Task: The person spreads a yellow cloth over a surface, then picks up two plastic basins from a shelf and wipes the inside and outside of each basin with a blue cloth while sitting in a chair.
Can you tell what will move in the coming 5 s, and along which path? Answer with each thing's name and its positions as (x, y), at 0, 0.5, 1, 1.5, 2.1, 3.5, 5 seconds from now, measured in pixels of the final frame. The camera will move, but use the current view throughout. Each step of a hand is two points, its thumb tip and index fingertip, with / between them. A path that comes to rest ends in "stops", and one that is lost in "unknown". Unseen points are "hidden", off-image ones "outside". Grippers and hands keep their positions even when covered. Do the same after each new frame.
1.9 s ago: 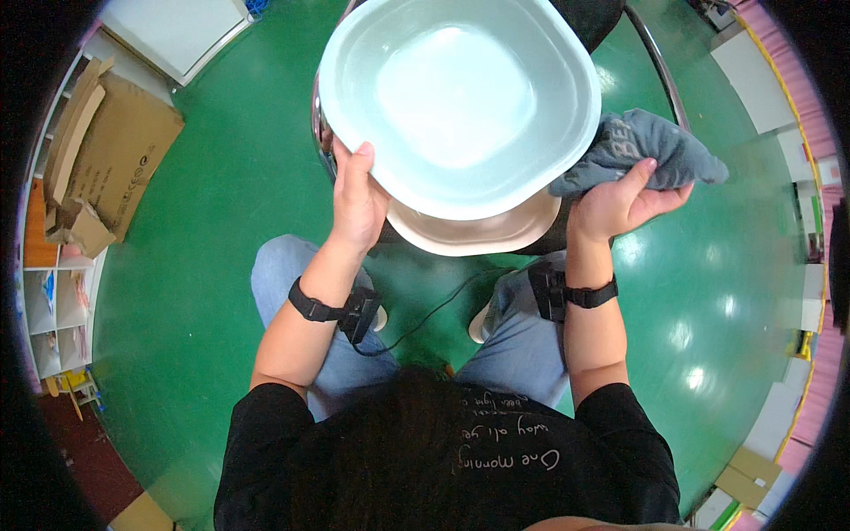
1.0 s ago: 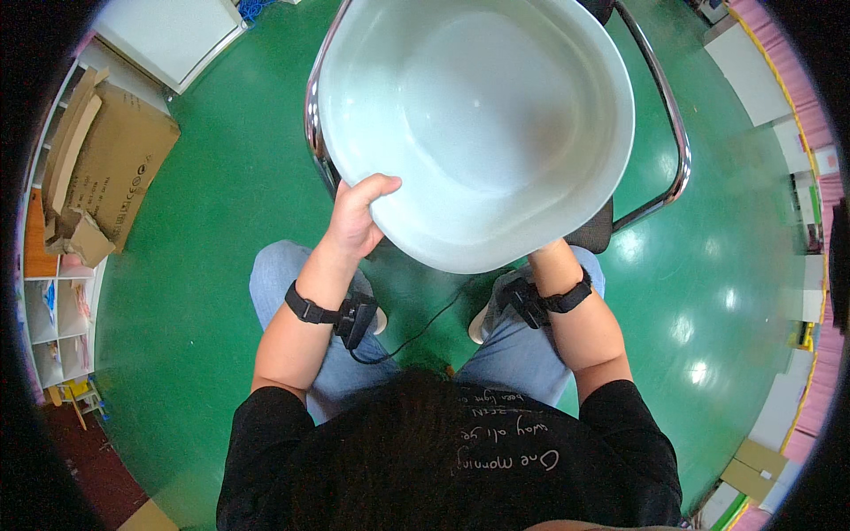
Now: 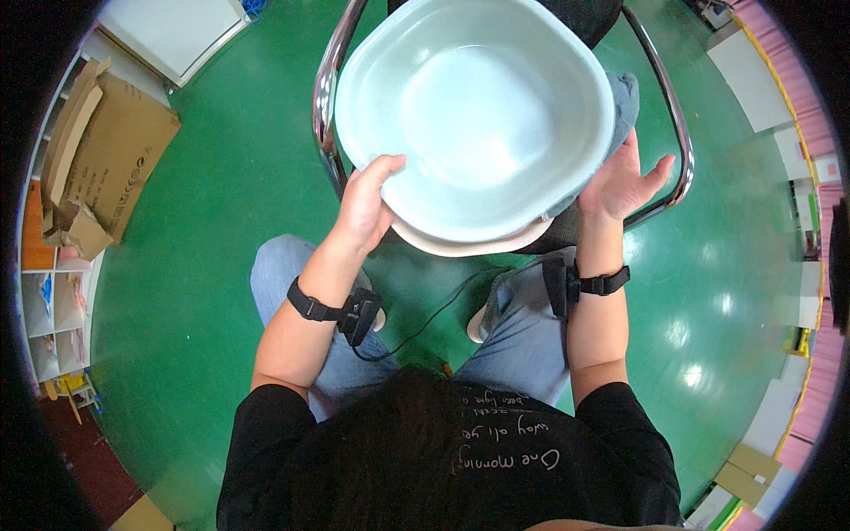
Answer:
light blue plastic basin: (474, 113) (481, 103) (602, 66) (590, 109) (546, 49) stops
pale pink plastic basin: (469, 226) (469, 226) (469, 226) (469, 226) (472, 177) (500, 147) (489, 127)
blue-gray cloth: (620, 113) (545, 214) (564, 168) (591, 178) (586, 173) hidden (596, 109)
left hand: (403, 160)/(412, 145) (405, 156)/(386, 115) (423, 170)/(434, 146) (405, 171)/(382, 135) (398, 173)/(381, 141) (397, 154)/(376, 111) (414, 180)/(388, 134)
right hand: (675, 159)/(615, 103) (575, 122)/(579, 116) (626, 131)/(619, 128) (620, 139)/(617, 146) (610, 140)/(612, 135) (598, 131)/(589, 133) (567, 167)/(572, 127)

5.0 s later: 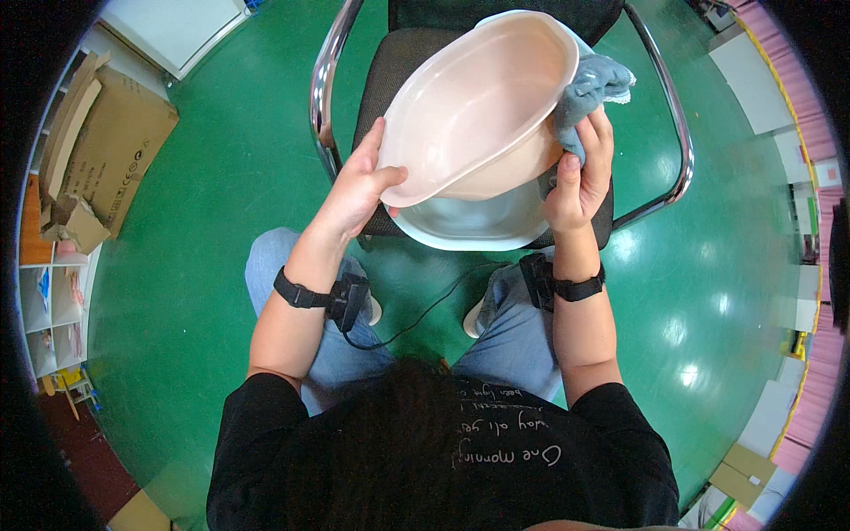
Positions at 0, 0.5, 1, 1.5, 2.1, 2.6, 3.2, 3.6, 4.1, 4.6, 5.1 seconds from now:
pale pink plastic basin: (481, 113) (507, 143) (523, 194) (512, 168) (493, 108) (497, 104) (511, 68) (358, 54) (412, 86) (411, 96) (408, 101)
blue-gray cloth: (590, 96) (633, 91) hidden hidden (483, 224) (475, 228) (516, 190) (583, 128) (532, 83) (454, 96) (500, 70)
left hand: (407, 168)/(382, 123) (411, 183)/(397, 115) (424, 187)/(418, 118) (418, 176)/(407, 106) (413, 156)/(398, 104) (393, 142)/(388, 100) (436, 167)/(443, 142) (381, 136)/(382, 104) (372, 143)/(378, 104) (347, 122)/(370, 95) (302, 126)/(333, 97)
right hand: (560, 154)/(566, 114) (622, 150)/(618, 112) (608, 137)/(586, 103) (587, 128)/(560, 106) (531, 110)/(503, 100) (523, 113)/(496, 106) (539, 105)/(509, 102) (582, 50)/(556, 48) (516, 107)/(545, 55) (447, 171)/(438, 112) (487, 119)/(492, 71)

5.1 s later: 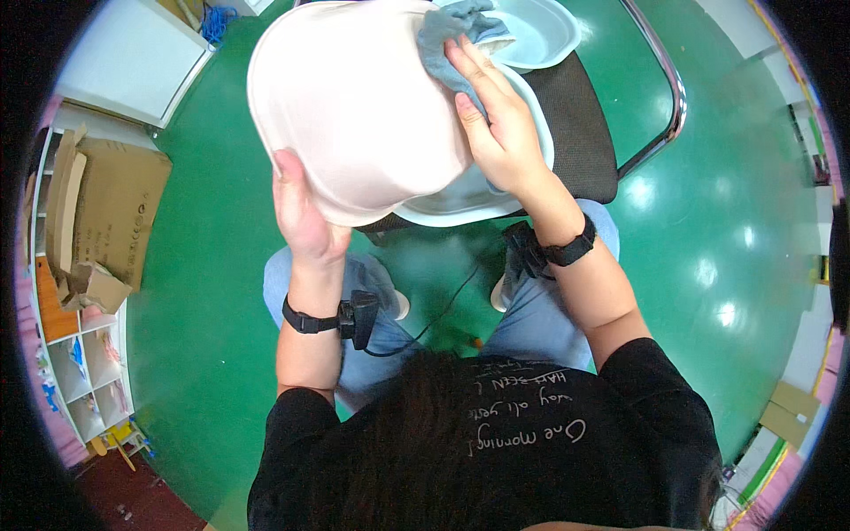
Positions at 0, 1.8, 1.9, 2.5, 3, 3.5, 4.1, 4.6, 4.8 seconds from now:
pale pink plastic basin: (365, 106) (425, 110) (429, 110) (467, 123) (448, 91) (441, 80) (433, 87) (457, 72) (445, 85)
blue-gray cloth: (458, 46) (451, 79) (456, 77) (536, 206) (539, 191) (530, 173) (529, 173) (539, 180) (537, 187)
left hand: (278, 153)/(303, 115) (421, 185)/(423, 175) (425, 189)/(425, 177) (465, 239)/(477, 214) (387, 175)/(433, 158) (335, 154)/(377, 123) (331, 159)/(370, 126) (327, 148)/(297, 106) (347, 161)/(347, 107)
right hand: (459, 99)/(450, 50) (483, 153)/(451, 102) (488, 146)/(460, 94) (560, 59)/(528, 37) (563, 54)/(524, 39) (596, 68)/(527, 39) (565, 66)/(525, 47) (603, 68)/(559, 43) (602, 71)/(557, 45)

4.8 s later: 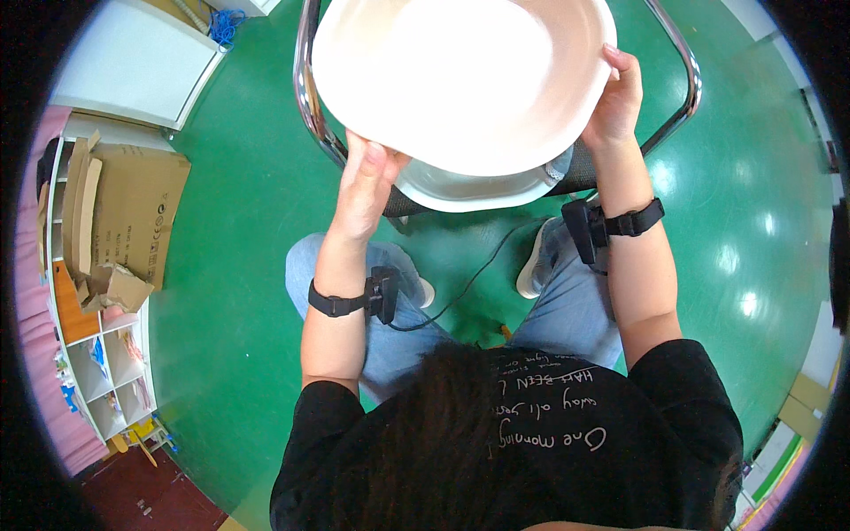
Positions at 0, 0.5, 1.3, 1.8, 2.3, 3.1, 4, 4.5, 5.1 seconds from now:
pale pink plastic basin: (464, 64) (409, 66) (452, 79) (453, 62) (427, 71) (424, 73) (391, 73) (440, 53) (481, 72)
blue-gray cloth: (560, 163) (546, 134) (485, 64) (456, 148) (417, 128) (434, 92) (409, 106) (471, 160) (502, 170)
left hand: (371, 139)/(368, 90) (373, 145)/(322, 104) (446, 168)/(327, 92) (451, 167)/(359, 86) (431, 156)/(340, 86) (420, 166)/(331, 93) (396, 141)/(292, 78) (455, 159)/(379, 69) (453, 161)/(406, 78)
right hand: (615, 46)/(570, 23) (556, 53)/(547, 36) (496, 108)/(474, 80) (443, 133)/(415, 108) (444, 140)/(411, 118) (449, 127)/(431, 107) (438, 158)/(405, 107) (456, 120)/(453, 100) (595, 71)/(511, 40)

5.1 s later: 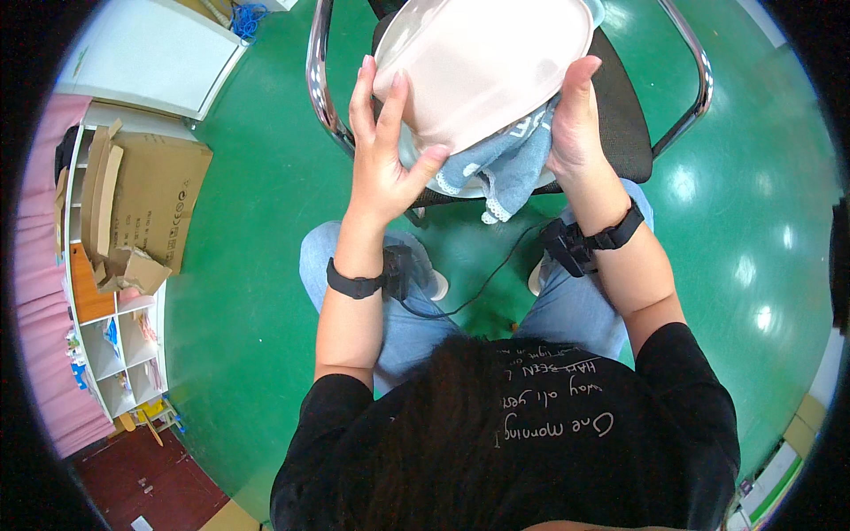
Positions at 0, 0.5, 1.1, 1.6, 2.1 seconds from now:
pale pink plastic basin: (481, 66) (492, 54) (477, 67) (463, 67) (487, 79)
blue-gray cloth: (502, 162) (477, 140) (426, 113) (474, 69) (512, 47)
left hand: (456, 153)/(408, 73) (468, 174)/(417, 79) (396, 141)/(347, 81) (410, 143)/(356, 76) (432, 158)/(378, 77)
right hand: (592, 62)/(512, 34) (481, 156)/(463, 65) (439, 150)/(416, 116) (482, 101)/(473, 69) (510, 76)/(497, 23)

